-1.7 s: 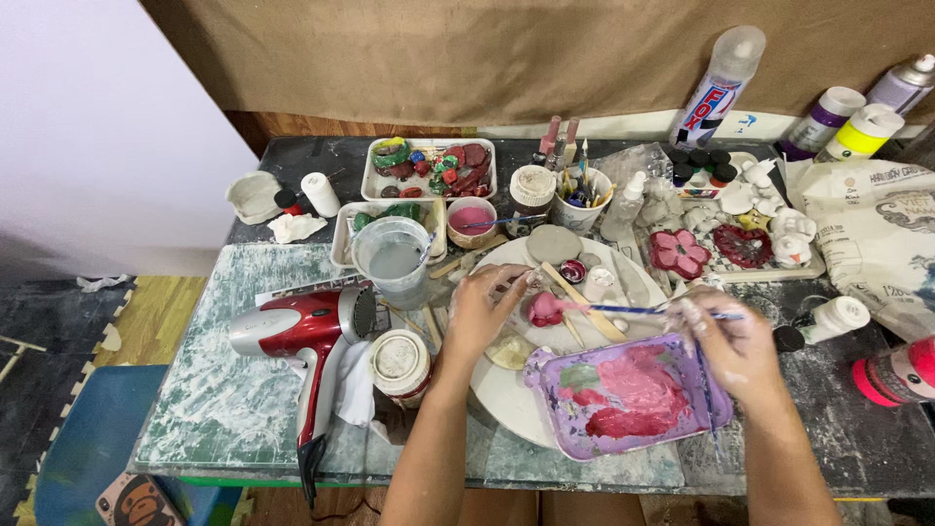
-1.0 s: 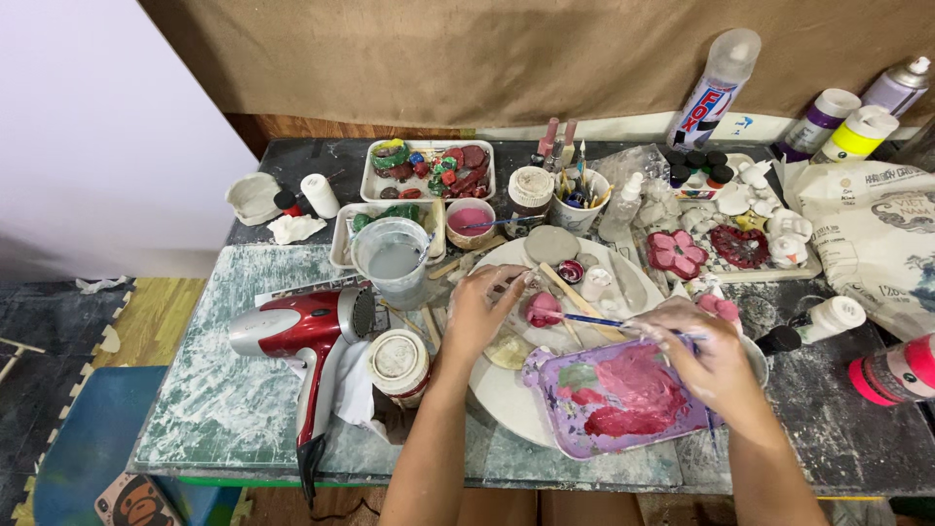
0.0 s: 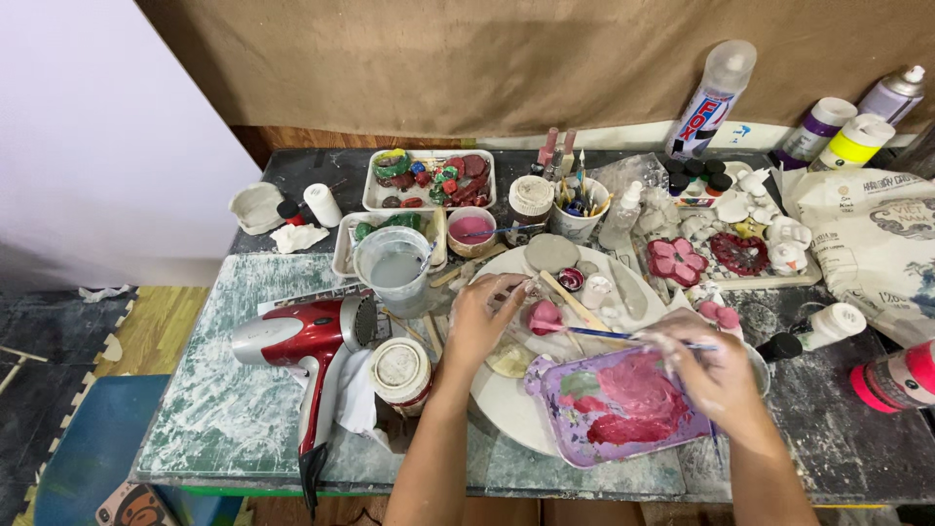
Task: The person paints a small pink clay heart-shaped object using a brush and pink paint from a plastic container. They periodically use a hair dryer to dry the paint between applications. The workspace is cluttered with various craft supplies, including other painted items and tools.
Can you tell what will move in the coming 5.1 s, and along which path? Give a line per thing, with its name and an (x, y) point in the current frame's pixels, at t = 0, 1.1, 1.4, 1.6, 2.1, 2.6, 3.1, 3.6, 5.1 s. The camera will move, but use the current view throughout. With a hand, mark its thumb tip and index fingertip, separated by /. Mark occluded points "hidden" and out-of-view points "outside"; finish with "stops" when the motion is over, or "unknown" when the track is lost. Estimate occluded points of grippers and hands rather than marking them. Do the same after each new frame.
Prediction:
blue paintbrush with pink tip: (625, 336) (623, 335) (683, 318) (687, 332) (627, 367) (597, 388) (597, 385) (598, 381) (638, 382)
right hand: (668, 346)/(651, 338) (668, 347)/(656, 339) (731, 323)/(717, 323) (735, 334)/(727, 340) (657, 376)/(666, 383) (608, 413)/(618, 405) (616, 402)/(614, 394) (614, 402)/(613, 392) (669, 390)/(660, 385)

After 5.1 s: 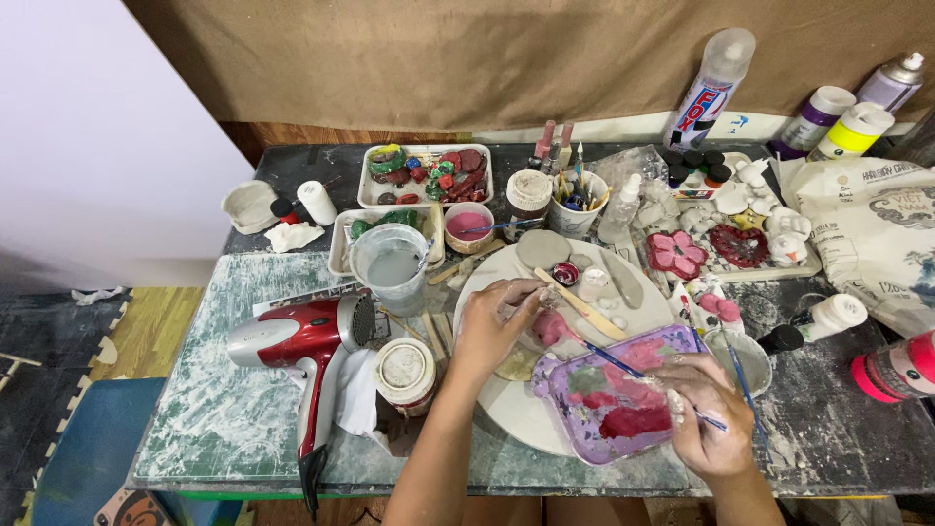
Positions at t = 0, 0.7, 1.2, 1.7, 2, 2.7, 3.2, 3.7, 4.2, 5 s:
blue paintbrush with pink tip: (643, 378) (680, 371) (657, 331) (644, 286) (662, 321) (629, 359) (663, 329) (622, 376) (621, 385) (636, 329)
left hand: (537, 301)/(540, 285) (547, 306)/(546, 290) (540, 291)/(539, 278) (539, 292)/(540, 278) (538, 290)/(539, 274) (529, 279)/(534, 269) (527, 280)/(531, 269) (527, 284)/(529, 274) (526, 285)/(528, 276) (532, 296)/(534, 284)
right hand: (674, 385)/(664, 381) (736, 388)/(722, 384) (699, 329)/(700, 324) (676, 274)/(673, 273) (690, 315)/(691, 323) (656, 385)/(653, 371) (690, 340)/(692, 339) (634, 396)/(644, 387) (629, 409)/(634, 397) (665, 327)/(664, 332)

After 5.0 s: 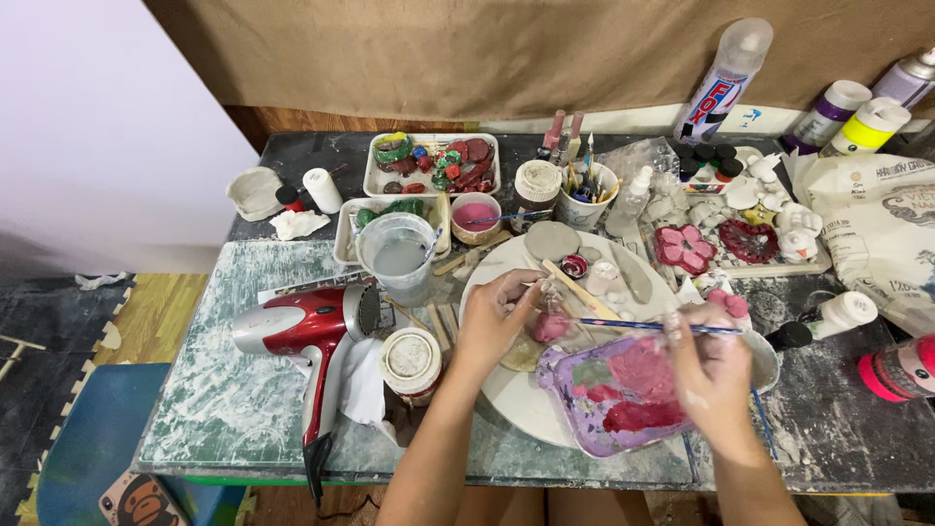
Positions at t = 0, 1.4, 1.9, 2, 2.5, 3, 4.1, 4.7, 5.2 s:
blue paintbrush with pink tip: (643, 326) (664, 320) (675, 324) (689, 318) (680, 373) (669, 345) (646, 329) (653, 328) (653, 333)
right hand: (673, 324)/(672, 330) (704, 303)/(702, 322) (721, 302)/(719, 335) (739, 305)/(732, 320) (711, 377)/(705, 384) (699, 355)/(688, 352) (685, 339)/(671, 328) (683, 334)/(672, 326) (682, 334)/(678, 342)

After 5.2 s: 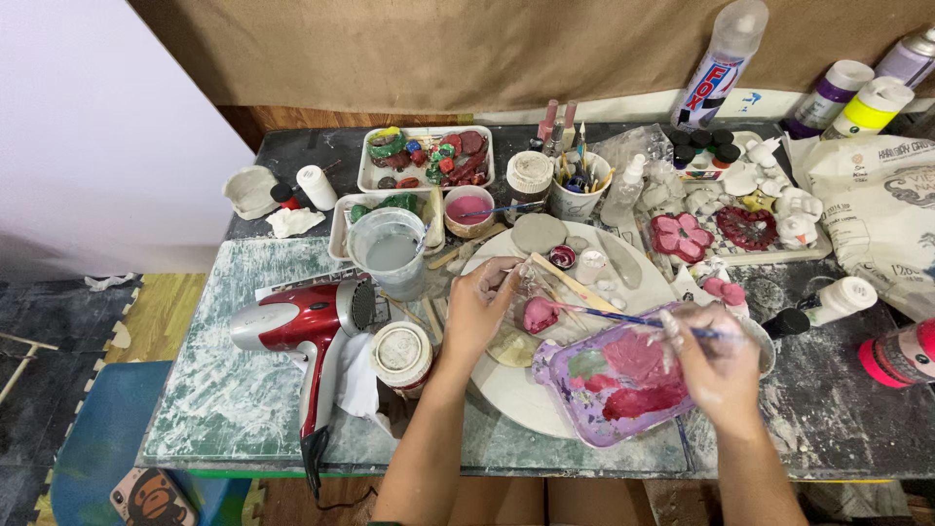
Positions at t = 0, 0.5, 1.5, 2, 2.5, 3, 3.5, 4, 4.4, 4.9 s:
blue paintbrush with pink tip: (647, 321) (630, 383) (619, 375) (820, 410) (713, 402) (708, 396) (634, 313) (630, 307) (630, 301) (623, 338)
right hand: (676, 322)/(672, 330) (635, 391)/(649, 389) (639, 388)/(649, 404) (860, 397)/(848, 409) (722, 410)/(725, 405) (725, 404)/(724, 399) (664, 305)/(662, 313) (657, 301)/(660, 308) (658, 293)/(660, 304) (643, 344)/(641, 343)

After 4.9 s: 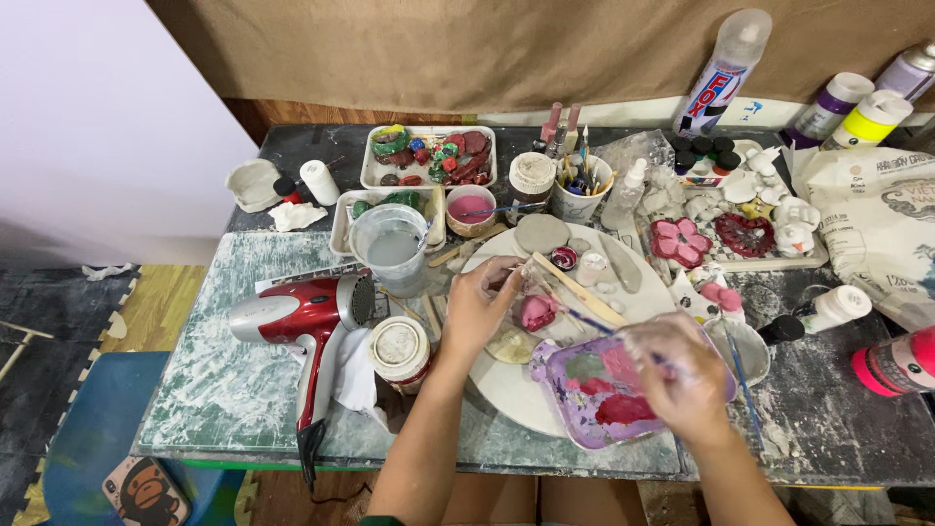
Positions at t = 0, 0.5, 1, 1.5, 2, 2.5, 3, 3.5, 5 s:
blue paintbrush with pink tip: (617, 336) (606, 349) (600, 357) (605, 366) (617, 367) (621, 309) (622, 306) (638, 300) (689, 337)
right hand: (636, 343)/(635, 341) (616, 361)/(621, 354) (606, 373)/(606, 361) (620, 385)/(618, 374) (632, 378)/(631, 374) (650, 304)/(647, 313) (650, 300)/(648, 311) (669, 291)/(664, 305) (729, 352)/(738, 344)

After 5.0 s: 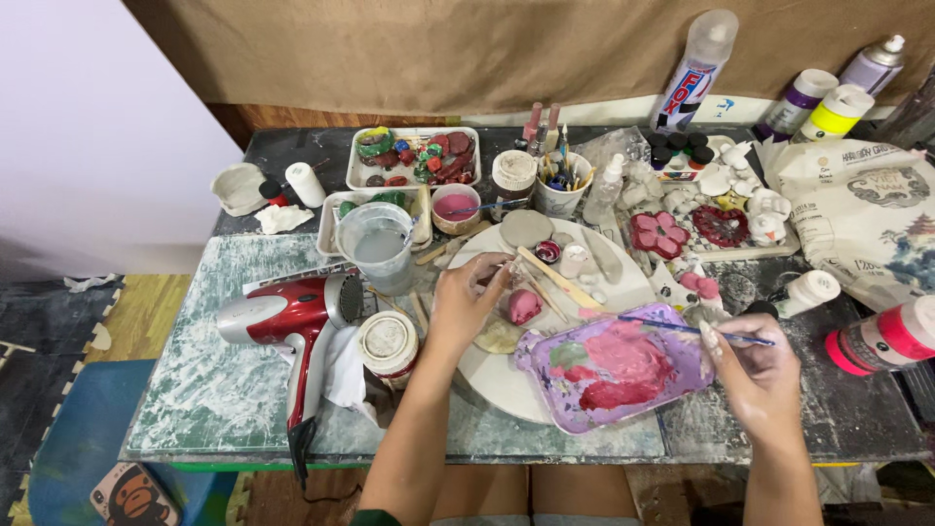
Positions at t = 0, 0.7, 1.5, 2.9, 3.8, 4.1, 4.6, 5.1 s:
blue paintbrush with pink tip: (675, 327) (639, 329) (627, 329) stops
red and silver hair dryer: (298, 320) (298, 320) (298, 320) (337, 409) (794, 302) (786, 264) (779, 263) (582, 231)
pink clay heart keychain: (522, 305) (527, 312) (521, 307) (509, 302) (510, 296) (511, 295) (508, 297) (502, 297)
left hand: (507, 271)/(506, 259) (529, 283)/(527, 271) (515, 273)/(505, 266) (494, 278)/(496, 264) (485, 266)/(479, 253) (480, 265)/(468, 257) (476, 268)/(466, 261) (466, 271)/(462, 263)
right hand: (713, 340)/(720, 332) (692, 333)/(692, 311) (586, 408)/(586, 387) (342, 502)/(367, 398) (775, 410)/(702, 368) (741, 359)/(707, 357) (708, 334)/(691, 324) (617, 299)/(645, 248)

